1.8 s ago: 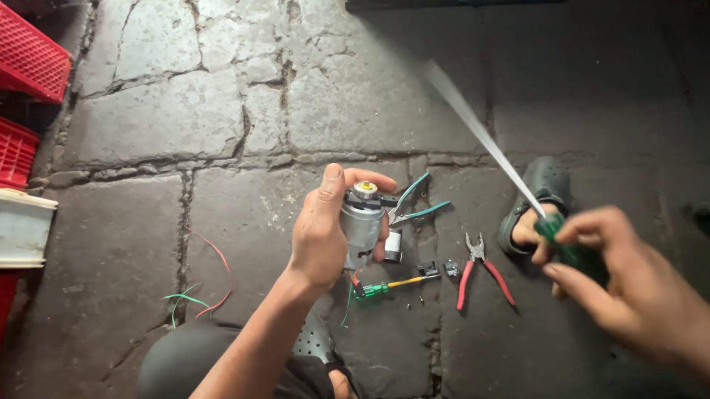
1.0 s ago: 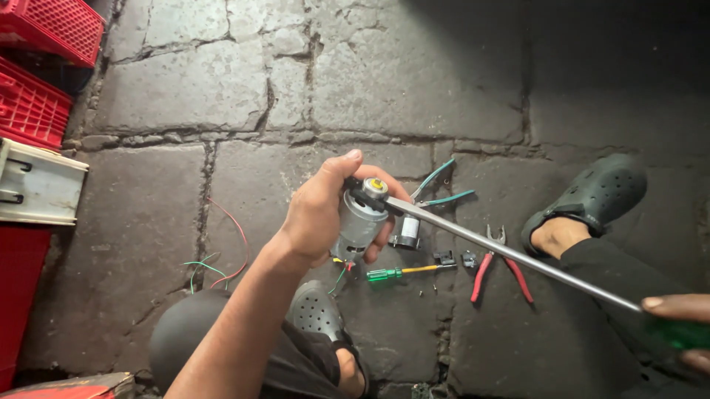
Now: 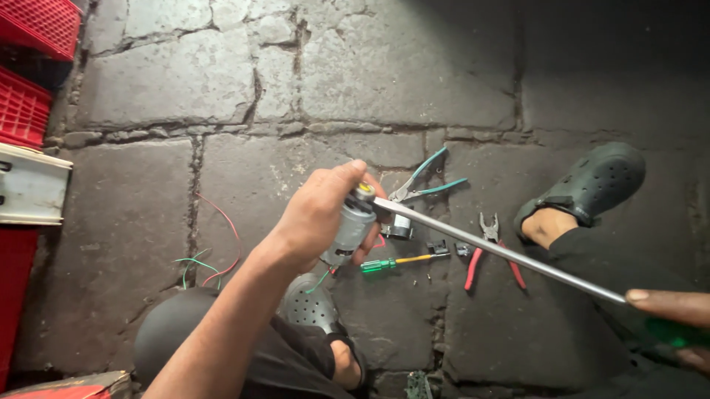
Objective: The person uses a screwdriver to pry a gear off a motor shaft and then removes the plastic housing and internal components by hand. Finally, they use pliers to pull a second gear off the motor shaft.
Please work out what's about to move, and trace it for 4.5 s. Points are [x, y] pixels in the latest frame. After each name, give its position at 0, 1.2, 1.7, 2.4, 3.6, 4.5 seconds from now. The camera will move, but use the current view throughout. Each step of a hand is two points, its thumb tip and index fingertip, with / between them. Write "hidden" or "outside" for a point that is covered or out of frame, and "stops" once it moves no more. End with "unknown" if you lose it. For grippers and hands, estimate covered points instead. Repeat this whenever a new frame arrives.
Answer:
silver cylindrical motor with wires: [351, 227] [360, 247] [355, 241] [357, 241] [359, 244] [379, 214]
long green-handled flathead screwdriver: [538, 267] [542, 308] [528, 287] [534, 296] [556, 286] [562, 281]
left hand: [358, 162]/[380, 208] [379, 190]/[390, 238] [367, 181]/[383, 226] [367, 175]/[388, 226] [396, 215]/[398, 204] [383, 194]/[410, 147]
right hand: [671, 350]/[632, 308] [661, 376]/[633, 340] [658, 372]/[629, 332] [658, 376]/[629, 336] [659, 333]/[649, 324] [660, 346]/[649, 327]

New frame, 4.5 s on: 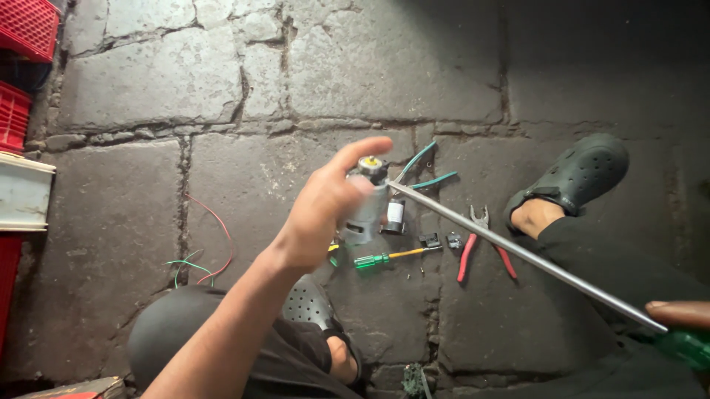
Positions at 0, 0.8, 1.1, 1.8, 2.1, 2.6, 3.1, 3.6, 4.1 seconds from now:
silver cylindrical motor with wires: [365, 206] [370, 217] [368, 216] [368, 210] [375, 213] [375, 217] [372, 218] [363, 211] [361, 209]
long green-handled flathead screwdriver: [549, 267] [554, 275] [549, 282] [523, 293] [527, 301] [527, 306] [520, 304] [499, 302] [489, 296]
left hand: [368, 185]/[394, 138] [348, 150]/[396, 183] [357, 144]/[379, 181] [347, 157]/[361, 182] [355, 162]/[359, 188] [358, 169]/[357, 184] [355, 169]/[359, 189] [341, 160]/[353, 182] [339, 154]/[349, 177]
right hand: [643, 326]/[632, 308] [640, 335]/[628, 310] [645, 340]/[632, 314] [637, 375]/[614, 337] [642, 389]/[609, 351] [632, 384]/[607, 343] [638, 383]/[614, 347] [602, 394]/[582, 354] outside/[572, 357]

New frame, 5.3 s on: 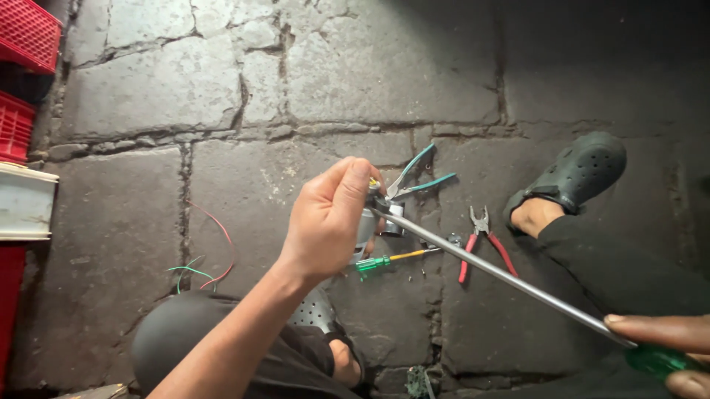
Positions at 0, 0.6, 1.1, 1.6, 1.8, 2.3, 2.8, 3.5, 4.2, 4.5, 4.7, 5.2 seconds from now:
silver cylindrical motor with wires: [365, 224] [332, 196] [340, 214] [342, 226] [343, 228] [345, 233] [335, 241] [343, 242] [328, 233] [341, 239] [348, 233] [365, 222]
long green-handled flathead screwdriver: [530, 290] [544, 290] [546, 263] [545, 272] [545, 274] [524, 286] [515, 285] [512, 285] [479, 290] [510, 286] [530, 286] [554, 282]
left hand: [364, 163]/[383, 187] [305, 129]/[338, 155] [306, 158]/[362, 164] [331, 157]/[395, 181] [333, 161]/[395, 182] [337, 157]/[384, 200] [333, 164]/[389, 208] [343, 167]/[410, 203] [323, 153]/[391, 193] [341, 158]/[394, 205] [342, 159]/[386, 199] [364, 167]/[380, 185]
right hand: [667, 367]/[620, 325] [676, 369]/[633, 322] [667, 355]/[630, 312] [667, 351]/[630, 312] [669, 354]/[632, 315] [659, 364]/[627, 330] [665, 367]/[625, 329] [643, 366]/[615, 329] [577, 384]/[561, 342] [637, 377]/[608, 338] [672, 371]/[638, 339] [698, 388]/[650, 348]

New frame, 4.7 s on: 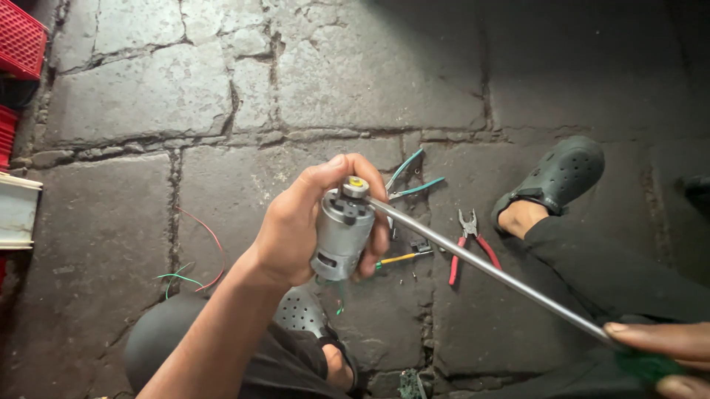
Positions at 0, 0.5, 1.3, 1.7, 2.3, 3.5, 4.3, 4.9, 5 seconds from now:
silver cylindrical motor with wires: [343, 231] [360, 220] [359, 192] [347, 194] [347, 196] [352, 213] [335, 189] [341, 223] [342, 224]
long green-handled flathead screwdriver: [519, 286] [543, 283] [483, 292] [490, 271] [480, 277] [516, 280] [466, 270] [511, 277] [513, 279]
left hand: [337, 158]/[380, 197] [359, 166]/[374, 184] [356, 158]/[363, 155] [369, 203]/[371, 151] [373, 198]/[366, 161] [373, 222]/[387, 172] [365, 186]/[358, 159] [342, 166]/[358, 169] [346, 172]/[358, 173]
right hand: [656, 366]/[623, 336] [680, 382]/[635, 345] [577, 395]/[546, 343] [596, 362]/[573, 324] [574, 372]/[558, 328] [651, 367]/[618, 323] [568, 372]/[555, 328] [634, 362]/[606, 326] [641, 369]/[612, 326]

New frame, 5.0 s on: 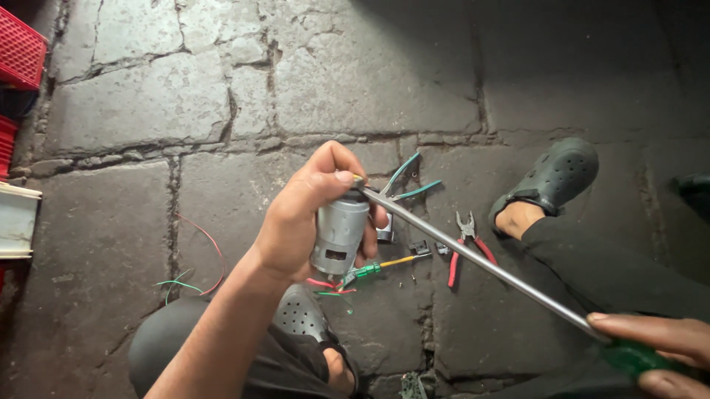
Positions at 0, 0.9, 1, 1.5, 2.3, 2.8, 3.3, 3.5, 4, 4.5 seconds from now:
silver cylindrical motor with wires: [339, 227] [326, 209] [328, 213] [344, 214] [339, 212] [327, 211] [332, 220] [338, 220] [335, 218] [334, 214]
long green-handled flathead screwdriver: [510, 280] [471, 275] [478, 278] [498, 275] [453, 284] [487, 265] [473, 277] [480, 276] [460, 284] [482, 275]
left hand: [343, 177]/[355, 178] [310, 155]/[332, 157] [306, 154]/[339, 161] [322, 150]/[351, 169] [337, 157]/[351, 169] [322, 157]/[351, 165] [338, 162]/[367, 176] [344, 168]/[376, 181] [339, 167]/[362, 181] [332, 157]/[366, 173]
right hand: [639, 366]/[609, 324] [586, 379]/[563, 330] [597, 380]/[571, 333] [631, 364]/[597, 318] [531, 371]/[516, 328] [596, 356]/[574, 319] [570, 370]/[552, 326] [576, 363]/[550, 316] [546, 377]/[533, 331] [597, 365]/[569, 323]

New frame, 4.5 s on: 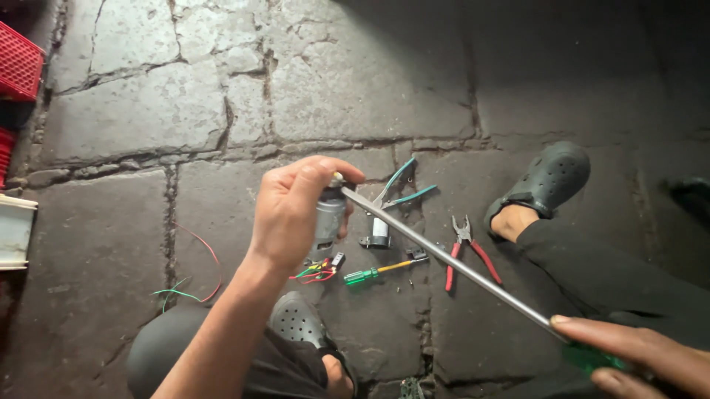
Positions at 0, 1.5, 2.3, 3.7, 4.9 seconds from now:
long green-handled flathead screwdriver: [477, 277] [457, 265] [445, 280] [465, 259] [419, 262]
left hand: [325, 163]/[358, 179] [313, 153]/[343, 165] [332, 163]/[352, 183] [327, 154]/[336, 158] [338, 171]/[336, 176]
right hand: [590, 364]/[563, 323] [553, 354]/[538, 313] [519, 372]/[513, 328] [544, 340]/[527, 285] [467, 287]/[475, 322]

